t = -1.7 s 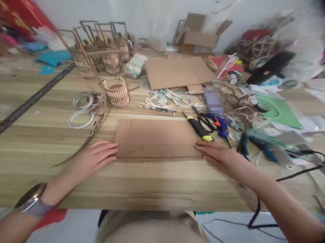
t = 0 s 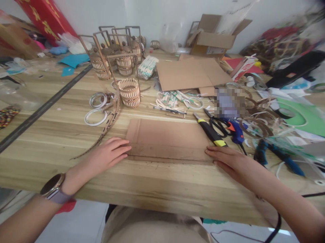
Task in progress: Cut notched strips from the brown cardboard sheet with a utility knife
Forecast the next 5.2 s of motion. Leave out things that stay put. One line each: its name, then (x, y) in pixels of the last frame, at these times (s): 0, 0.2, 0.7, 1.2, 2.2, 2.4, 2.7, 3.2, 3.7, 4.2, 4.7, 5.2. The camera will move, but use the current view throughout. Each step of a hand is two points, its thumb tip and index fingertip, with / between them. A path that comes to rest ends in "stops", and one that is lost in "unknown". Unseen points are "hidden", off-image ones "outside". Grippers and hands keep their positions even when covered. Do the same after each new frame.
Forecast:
black and clear pen: (171, 111) (171, 111) (171, 111) (171, 111) (171, 111) (171, 111) (171, 111) (171, 111) (180, 108) (237, 168) (209, 166) (272, 177)
left hand: (125, 153)/(132, 149) (124, 153)/(134, 151) (124, 152)/(136, 151) (124, 149)/(136, 151) (132, 152)/(131, 155) (130, 144)/(135, 152) (151, 149)/(156, 161) (159, 148)/(163, 160) (157, 149)/(162, 162) (161, 152)/(166, 169) (157, 151)/(163, 167) (157, 151)/(157, 164)
right hand: (215, 159)/(203, 152) (216, 159)/(203, 153) (217, 158)/(202, 153) (217, 159)/(202, 153) (216, 158)/(203, 153) (216, 158)/(203, 152) (216, 158)/(202, 153) (196, 128)/(194, 132) (179, 110)/(179, 110) (208, 162)/(204, 162) (185, 162)/(182, 162) (235, 169)/(233, 168)

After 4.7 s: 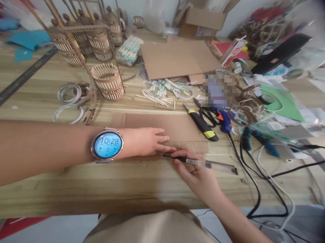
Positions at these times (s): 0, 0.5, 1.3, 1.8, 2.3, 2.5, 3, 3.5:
black and clear pen: (200, 163) (259, 166) (236, 159) (237, 168) (169, 168) (158, 168) (221, 167) (134, 188)
left hand: (146, 149)/(153, 164) (146, 148)/(147, 162) (148, 149)/(150, 162) (148, 148)/(152, 161) unknown
right hand: (176, 158)/(173, 158) (223, 159)/(222, 157) (206, 155)/(202, 157) (204, 159)/(201, 160) (150, 163)/(144, 162) (141, 163)/(134, 163) (192, 161)/(189, 160) (123, 175)/(108, 172)

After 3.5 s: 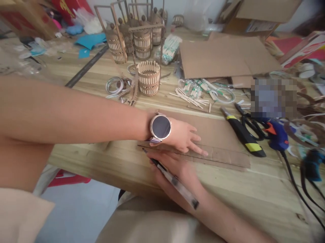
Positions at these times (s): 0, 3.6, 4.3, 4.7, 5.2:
clear plastic ruler: (193, 151) (195, 152) (199, 152) (197, 137) (194, 118)
black and clear pen: (172, 180) (287, 140) (203, 110) stops
yellow and black utility knife: (244, 134) (244, 134) (236, 126) (257, 126) (236, 165)
left hand: (167, 138)/(173, 151) (168, 142)/(170, 157) (174, 153)/(175, 149) (175, 133)/(175, 135) (177, 166)/(180, 151)
right hand: (157, 164)/(145, 158) (247, 139)/(251, 144) (235, 128)/(237, 126) (267, 119)/(251, 125) (230, 147)/(225, 152)

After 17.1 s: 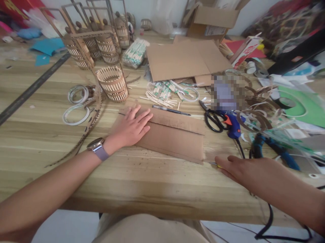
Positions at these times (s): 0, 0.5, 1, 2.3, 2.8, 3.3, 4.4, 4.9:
yellow and black utility knife: hidden (212, 156) (166, 147) hidden (226, 168) (237, 161) (163, 146) (199, 159)

